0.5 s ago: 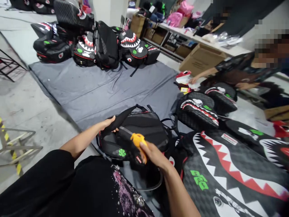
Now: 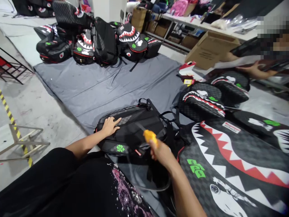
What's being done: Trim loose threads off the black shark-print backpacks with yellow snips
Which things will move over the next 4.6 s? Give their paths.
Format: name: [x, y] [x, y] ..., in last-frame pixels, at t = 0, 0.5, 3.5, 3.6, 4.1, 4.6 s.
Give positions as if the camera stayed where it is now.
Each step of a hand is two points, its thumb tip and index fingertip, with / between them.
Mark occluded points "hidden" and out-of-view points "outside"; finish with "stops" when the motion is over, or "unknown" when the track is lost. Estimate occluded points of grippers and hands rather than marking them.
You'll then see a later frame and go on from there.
yellow air blow gun with metal nozzle: [150, 137] [139, 151] [126, 138] [124, 142] [123, 147] [115, 153]
black shark-print backpack: [131, 131] [114, 118] [116, 107] [117, 108] [116, 106] [118, 105]
left hand: [119, 128]/[121, 119] [104, 114]/[105, 107] [103, 109]/[105, 114] [103, 110]/[106, 115] [104, 108]/[109, 114] [107, 108]/[110, 115]
right hand: [146, 142]/[147, 147] [143, 150]/[143, 156] [122, 140]/[124, 142] [121, 144]/[122, 145] [120, 149]/[121, 151] [112, 153]/[114, 154]

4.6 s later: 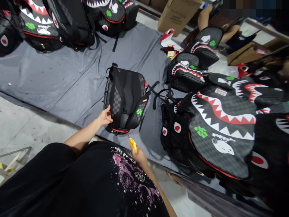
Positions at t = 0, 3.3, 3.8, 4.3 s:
yellow air blow gun with metal nozzle: [133, 145] hidden hidden [162, 157]
black shark-print backpack: [126, 99] [155, 118] [151, 126] [148, 122]
left hand: [110, 105]/[115, 111] [163, 133]/[157, 131] [161, 125]/[154, 124] [154, 113]/[147, 115]

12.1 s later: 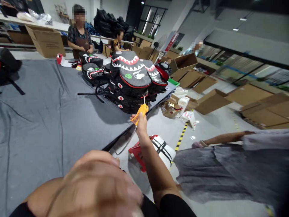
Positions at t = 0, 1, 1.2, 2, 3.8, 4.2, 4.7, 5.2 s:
yellow air blow gun with metal nozzle: [142, 112] [206, 123] [214, 126] [200, 118] [169, 156] [145, 159] [135, 142] [92, 166]
left hand: [103, 175]/[104, 172] [198, 128]/[195, 130] [206, 129]/[206, 129] [197, 129]/[193, 126] [170, 173]/[158, 164] [147, 173]/[139, 169] [139, 159]/[136, 156] [113, 169]/[112, 170]
right hand: [141, 112]/[139, 113] [189, 149]/[188, 149] [206, 165]/[204, 166] [205, 169]/[198, 168] [196, 189]/[174, 178] [178, 182]/[162, 176] [140, 150]/[130, 145] [98, 179]/[84, 170]

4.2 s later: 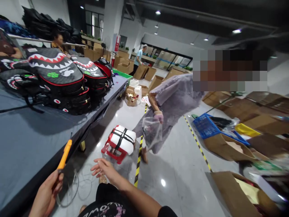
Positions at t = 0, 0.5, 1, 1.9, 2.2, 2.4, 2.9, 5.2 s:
yellow air blow gun with metal nozzle: [65, 154] [57, 141] outside [7, 157] [4, 154] outside outside hidden
left hand: [60, 168]/[63, 167] [53, 158]/[56, 156] [21, 187]/[20, 188] [36, 159]/[32, 158] outside outside outside unknown
right hand: [99, 159]/[94, 161] [65, 148]/[61, 147] outside [19, 158]/[19, 163] [8, 158]/[11, 160] outside outside unknown

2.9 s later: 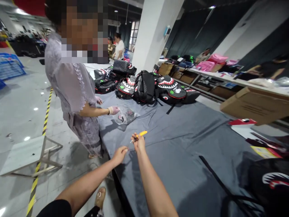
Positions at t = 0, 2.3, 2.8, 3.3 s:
yellow air blow gun with metal nozzle: [141, 134] [120, 92] [120, 89] [118, 94]
left hand: [129, 148]/[130, 146] [111, 98]/[115, 99] [109, 94]/[112, 95] [116, 106]/[118, 105]

